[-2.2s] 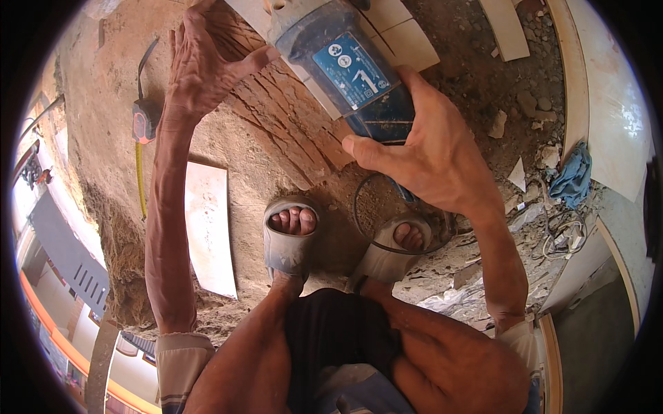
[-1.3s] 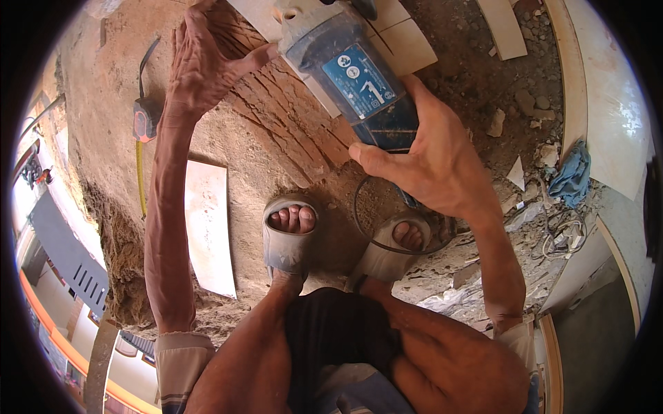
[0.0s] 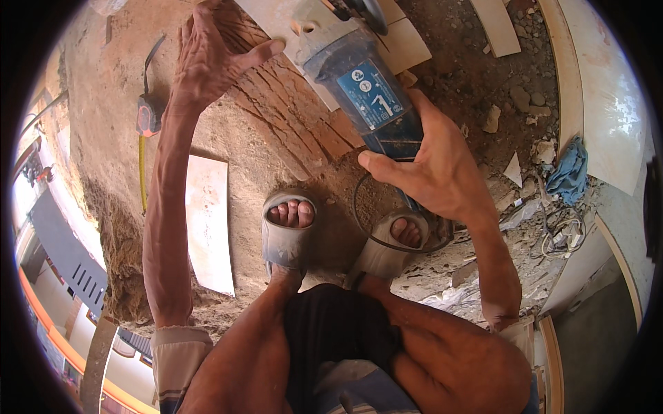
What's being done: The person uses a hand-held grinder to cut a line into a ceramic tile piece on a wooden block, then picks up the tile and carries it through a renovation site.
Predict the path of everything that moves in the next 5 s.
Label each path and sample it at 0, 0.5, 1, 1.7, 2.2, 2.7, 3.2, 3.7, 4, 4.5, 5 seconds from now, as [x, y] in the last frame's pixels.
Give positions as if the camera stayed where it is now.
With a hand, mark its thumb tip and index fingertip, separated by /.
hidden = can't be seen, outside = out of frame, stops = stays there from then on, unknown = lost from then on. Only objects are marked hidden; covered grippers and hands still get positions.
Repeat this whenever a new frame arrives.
blue angle grinder: [367, 91] [372, 100] [374, 108] [386, 115] [382, 112] [393, 128] [388, 123] [385, 127] [393, 133] [395, 127] [477, 130]
beige ceramic tile piece: [284, 25] [287, 25] [288, 28] [301, 28] [299, 27] [304, 30] [303, 30] [299, 34] [305, 33] [307, 31] [315, 31]
right hand: [363, 156]/[388, 108] [371, 167]/[394, 113] [373, 173]/[395, 119] [383, 181]/[403, 132] [379, 179]/[401, 135] [392, 195]/[409, 142] [383, 187]/[405, 141] [386, 191]/[405, 144] [391, 195]/[410, 146] [389, 191]/[407, 143] [446, 209]/[465, 159]

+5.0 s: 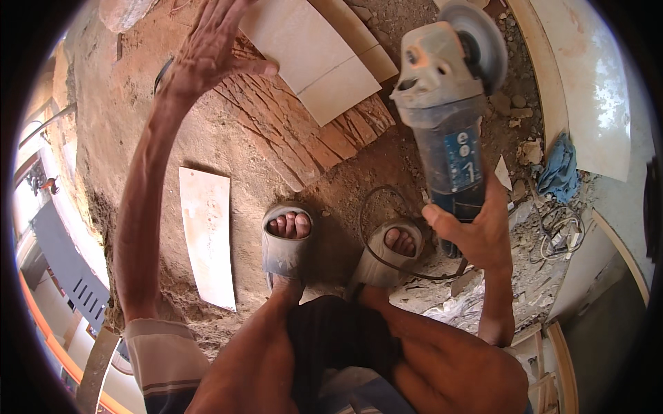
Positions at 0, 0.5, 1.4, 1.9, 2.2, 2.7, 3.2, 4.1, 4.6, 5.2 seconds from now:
blue angle grinder: [453, 132] [498, 121] [326, 73] [321, 67] [320, 64] [318, 62] [319, 62] [320, 60] [327, 64] [331, 72]
beige ceramic tile piece: [308, 56] [298, 54] [283, 85] [282, 83] [281, 83] [283, 82] [283, 80] [288, 80] stops
left hand: [272, 64]/outside [276, 90]/[258, 18] [301, 111]/[247, 58] [299, 112]/[260, 56] [300, 112]/[262, 54] [300, 112]/[264, 53] [301, 113]/[264, 54] [303, 111]/[277, 62] stops
right hand: [428, 208]/[445, 162] [468, 182]/[480, 149] [325, 133]/[354, 91] [322, 122]/[344, 80] [321, 120]/[342, 74] [317, 116]/[341, 75] [317, 115]/[343, 76] [319, 114]/[341, 75] [322, 122]/[346, 82] [325, 129]/[353, 93]

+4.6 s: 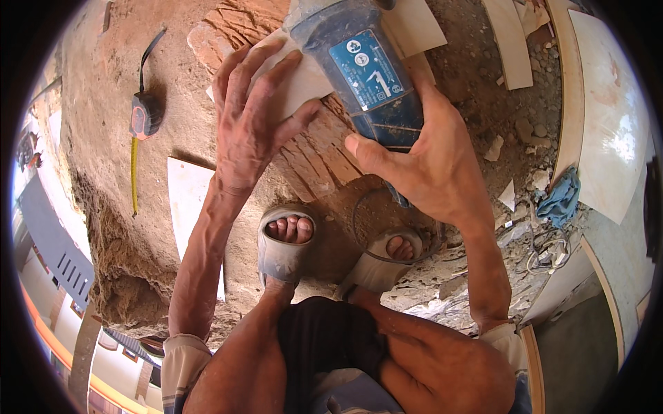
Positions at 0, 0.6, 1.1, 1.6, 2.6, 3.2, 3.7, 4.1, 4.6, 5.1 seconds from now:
blue angle grinder: [366, 67] [369, 77] [374, 84] [379, 94] [383, 104] [388, 112] [393, 119] [396, 127] [402, 137] [398, 131]
beige ceramic tile piece: [310, 75] [309, 76] [309, 76] [307, 75] [304, 74] [307, 72] [306, 68] [308, 65] [313, 60] [301, 61]
right hand: [353, 142]/[381, 91] [356, 151]/[387, 105] [363, 158]/[391, 109] [370, 166]/[396, 122] [374, 177]/[398, 130] [378, 184]/[403, 135] [382, 190]/[406, 142] [386, 196]/[410, 147] [391, 206]/[415, 155] [395, 217]/[422, 156]

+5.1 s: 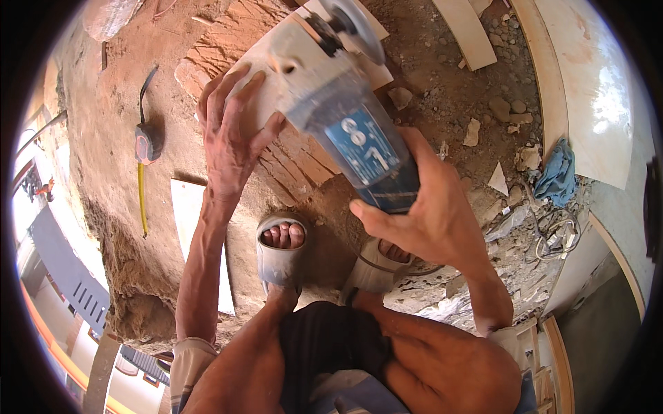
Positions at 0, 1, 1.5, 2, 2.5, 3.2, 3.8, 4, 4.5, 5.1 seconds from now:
blue angle grinder: [352, 126] [315, 71] [314, 72] [303, 63] [304, 62] [310, 66] [316, 73] [318, 76] [321, 82] [329, 87]
beige ceramic tile piece: [269, 81] [276, 90] stops
right hand: [359, 205]/[382, 147] [315, 136]/[342, 89] [316, 135]/[341, 89] [304, 124]/[335, 83] [304, 125]/[334, 82] [311, 131]/[338, 88] [318, 138]/[346, 94] [318, 142]/[348, 97] [325, 148]/[354, 108] [330, 154]/[361, 113]

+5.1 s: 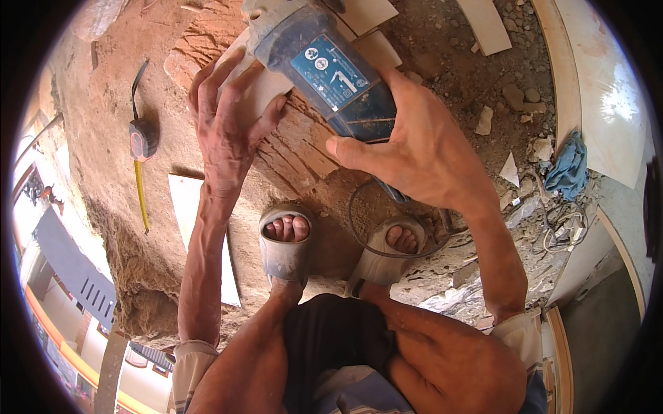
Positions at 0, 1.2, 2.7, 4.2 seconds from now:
blue angle grinder: [329, 72] [344, 86] [352, 95] [400, 110]
beige ceramic tile piece: [269, 79] [266, 72] [265, 71] [257, 63]
left hand: [285, 102]/[260, 65] [284, 100]/[260, 66] [285, 98]/[263, 61] [269, 117]/[244, 85]
right hand: [332, 147]/[366, 99] [347, 157]/[374, 107] [356, 161]/[382, 117] [386, 177]/[409, 122]

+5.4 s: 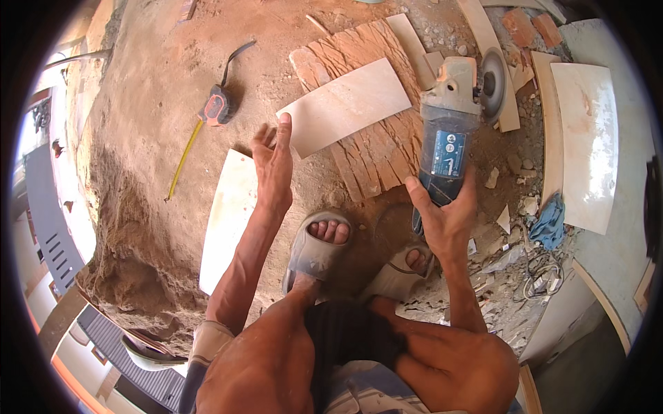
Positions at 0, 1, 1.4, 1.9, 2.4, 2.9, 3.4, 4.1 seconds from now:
blue angle grinder: [452, 140] [377, 139] [362, 120] [365, 110] [376, 114] stops
beige ceramic tile piece: [345, 107] [247, 252] [263, 304] [275, 361] outside hidden hidden hidden
left hand: [291, 118]/[276, 126] [158, 222]/[172, 216] [169, 245]/[196, 228] [145, 283]/[187, 259] unknown
right hand: [413, 179]/[440, 162] [371, 149]/[397, 116] [368, 156]/[401, 120] [367, 161]/[412, 126] [446, 366]/[405, 324] unknown

